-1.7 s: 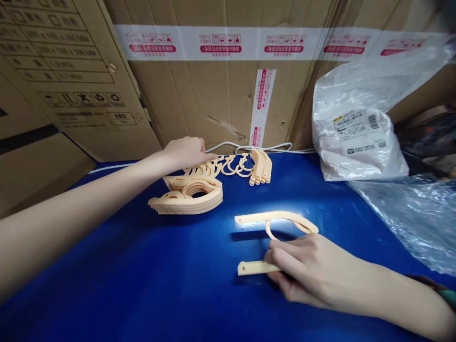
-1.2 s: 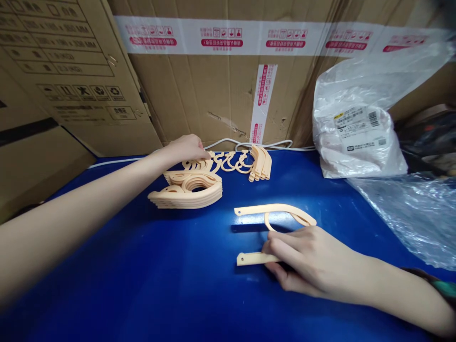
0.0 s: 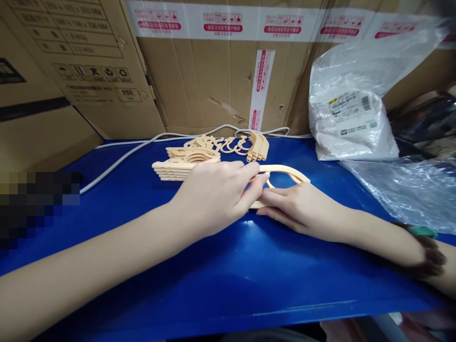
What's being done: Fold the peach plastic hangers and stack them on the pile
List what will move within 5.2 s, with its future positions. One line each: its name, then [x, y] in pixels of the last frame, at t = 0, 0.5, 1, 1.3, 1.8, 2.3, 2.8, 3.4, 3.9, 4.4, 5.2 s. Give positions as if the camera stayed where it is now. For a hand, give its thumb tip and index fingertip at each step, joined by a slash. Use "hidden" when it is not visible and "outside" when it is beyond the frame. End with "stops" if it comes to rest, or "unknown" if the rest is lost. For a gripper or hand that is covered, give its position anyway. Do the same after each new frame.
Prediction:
small curved peach hanger clip: [255, 175] [230, 188] [238, 190] [240, 193] [239, 201] hidden hidden hidden hidden [236, 207] [232, 209]
left hand: [262, 180]/[248, 187] [235, 189]/[225, 196] [239, 190]/[227, 204] [241, 196]/[230, 209] [246, 207]/[230, 206] [251, 204]/[230, 206] [244, 206]/[229, 210] [243, 208]/[225, 215] stops
right hand: [261, 212]/[260, 211] [261, 203]/[262, 203] [261, 205]/[257, 202] [263, 205]/[258, 201] [262, 208]/[252, 203] [260, 210]/[255, 212] [261, 212]/[251, 208] [261, 212]/[252, 210] [260, 213]/[250, 207] stops

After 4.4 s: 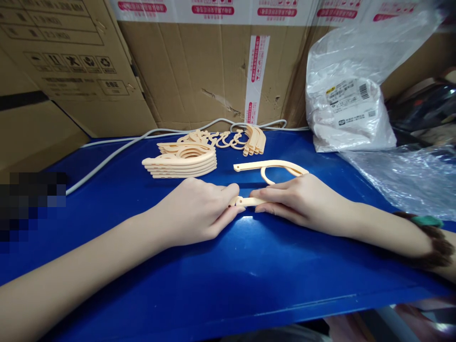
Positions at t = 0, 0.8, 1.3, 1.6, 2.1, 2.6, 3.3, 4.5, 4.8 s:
peach folding plastic hanger: [271, 176] [272, 175] [273, 173] [273, 173] [273, 171] [264, 171] [263, 178] [274, 191] [274, 189]
small curved peach hanger clip: [232, 202] [228, 205] [232, 203] [233, 202] [234, 203] [232, 194] [231, 194] [209, 177] [240, 181]
left hand: [240, 206]/[224, 212] [240, 206]/[222, 212] [240, 202]/[223, 211] [241, 201]/[225, 210] [245, 205]/[225, 210] [238, 196]/[230, 198] [238, 195]/[230, 195] [230, 225]/[242, 226] [227, 211]/[239, 217]
right hand: [259, 208]/[248, 203] [259, 207]/[246, 201] [260, 204]/[249, 203] [262, 204]/[250, 204] [261, 205]/[251, 204] [260, 197]/[254, 193] [267, 172]/[261, 178] [271, 177]/[259, 173] [271, 175]/[260, 174]

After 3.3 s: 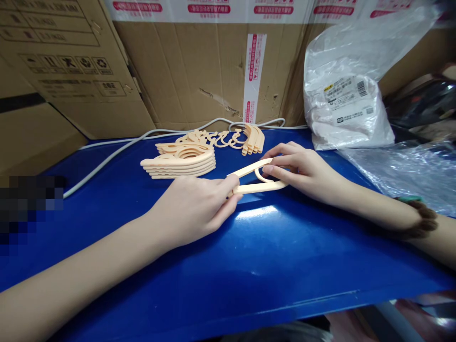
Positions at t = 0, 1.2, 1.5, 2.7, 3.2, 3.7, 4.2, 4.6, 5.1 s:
peach folding plastic hanger: [262, 177] [273, 190] [273, 188] [273, 187] [273, 186] [273, 184] [272, 183] [267, 187] [263, 202]
small curved peach hanger clip: [230, 194] [208, 178] [239, 181] [248, 185] [251, 185] [260, 195] [263, 200] [254, 201] [251, 204]
left hand: [237, 195]/[229, 195] [230, 224]/[242, 225] [226, 211]/[239, 216] [223, 204]/[236, 200] [226, 203]/[231, 205] [238, 210]/[233, 209] [238, 205]/[234, 208] [237, 200]/[235, 201] [237, 197]/[235, 201]
right hand: [266, 171]/[260, 178] [270, 176]/[258, 173] [270, 174]/[259, 173] [271, 174]/[260, 173] [271, 172]/[260, 172] [270, 172]/[260, 172] [270, 173]/[259, 173] [269, 183]/[259, 181] [269, 207]/[272, 207]

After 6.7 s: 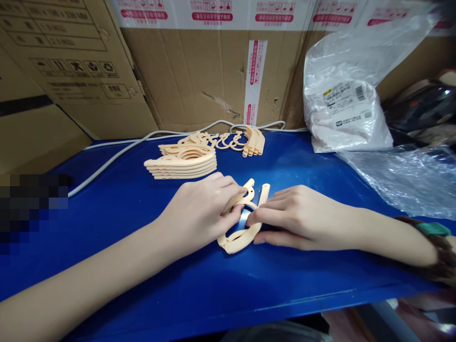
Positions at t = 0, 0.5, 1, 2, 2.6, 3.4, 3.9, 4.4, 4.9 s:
peach folding plastic hanger: [242, 219] [233, 209] [231, 208] [226, 208] [224, 209] [226, 208] [226, 209] [222, 200] [221, 199]
small curved peach hanger clip: [241, 199] [242, 191] [241, 190] [235, 188] [234, 187] [236, 187] [236, 187] [233, 182] [231, 180]
small curved peach hanger clip: hidden hidden hidden hidden hidden hidden [200, 129] [264, 114] [261, 163]
left hand: [240, 204]/[245, 197] [234, 195]/[243, 191] [229, 189]/[233, 192] [219, 186]/[225, 197] [220, 189]/[223, 196] [221, 188]/[224, 196] [222, 189]/[225, 195] [215, 187]/[222, 190] [208, 187]/[217, 192]
right hand: [256, 241]/[256, 232] [261, 215]/[255, 210] [262, 220]/[259, 220] [210, 130]/[207, 126] [199, 141]/[194, 135] [190, 130]/[193, 137] [201, 117]/[201, 122] [264, 139]/[271, 132] [272, 165]/[260, 163]

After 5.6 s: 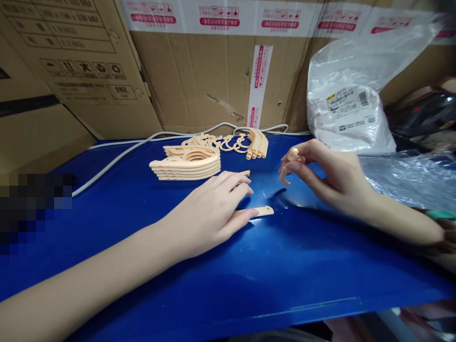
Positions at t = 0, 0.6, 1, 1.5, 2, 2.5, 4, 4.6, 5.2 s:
peach folding plastic hanger: [239, 203] [239, 204] [239, 208] [238, 206] [243, 202] [247, 196] stops
small curved peach hanger clip: [287, 166] [280, 175] [271, 179] [269, 180] [267, 181] [273, 184] [274, 195] [281, 199] [277, 198]
left hand: [257, 212]/[253, 199] [256, 213]/[251, 198] [253, 217]/[248, 209] [255, 216]/[248, 208] [255, 211]/[248, 213] [253, 201]/[245, 207] [254, 205]/[253, 208] stops
right hand: [292, 167]/[290, 169] [281, 182]/[269, 184] [273, 184]/[270, 187] [272, 186]/[269, 195] [272, 187]/[261, 189] [275, 191]/[267, 191] [272, 203]/[272, 201] [269, 203]/[284, 210] [267, 203]/[286, 215]

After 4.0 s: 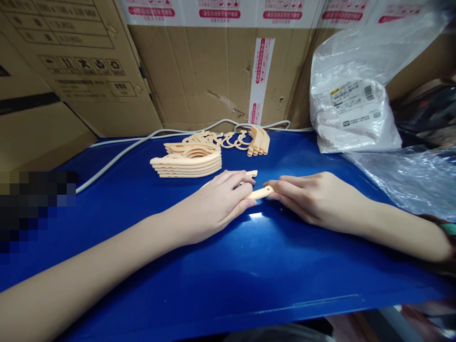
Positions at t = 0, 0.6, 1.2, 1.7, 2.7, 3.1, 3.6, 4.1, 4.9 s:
peach folding plastic hanger: [249, 194] [250, 196] [249, 196] [250, 196] [251, 197] [251, 199] [254, 203] [255, 205] [239, 205]
small curved peach hanger clip: [275, 191] [283, 196] [279, 195] [283, 197] [287, 200] [291, 202] [292, 207] [293, 209] [303, 224]
left hand: [255, 202]/[254, 204] [257, 204]/[255, 206] [256, 204]/[255, 207] [255, 204]/[253, 208] [256, 206]/[254, 208] [259, 209]/[258, 210] [259, 213]/[253, 220] [261, 216]/[253, 223] [247, 193]/[251, 182]
right hand: [273, 200]/[273, 197] [271, 199]/[285, 207] [268, 200]/[287, 211] [273, 201]/[287, 207] [273, 203]/[290, 209] [270, 208]/[298, 210] [272, 210]/[301, 213] [275, 214]/[303, 217] [282, 267]/[303, 233]

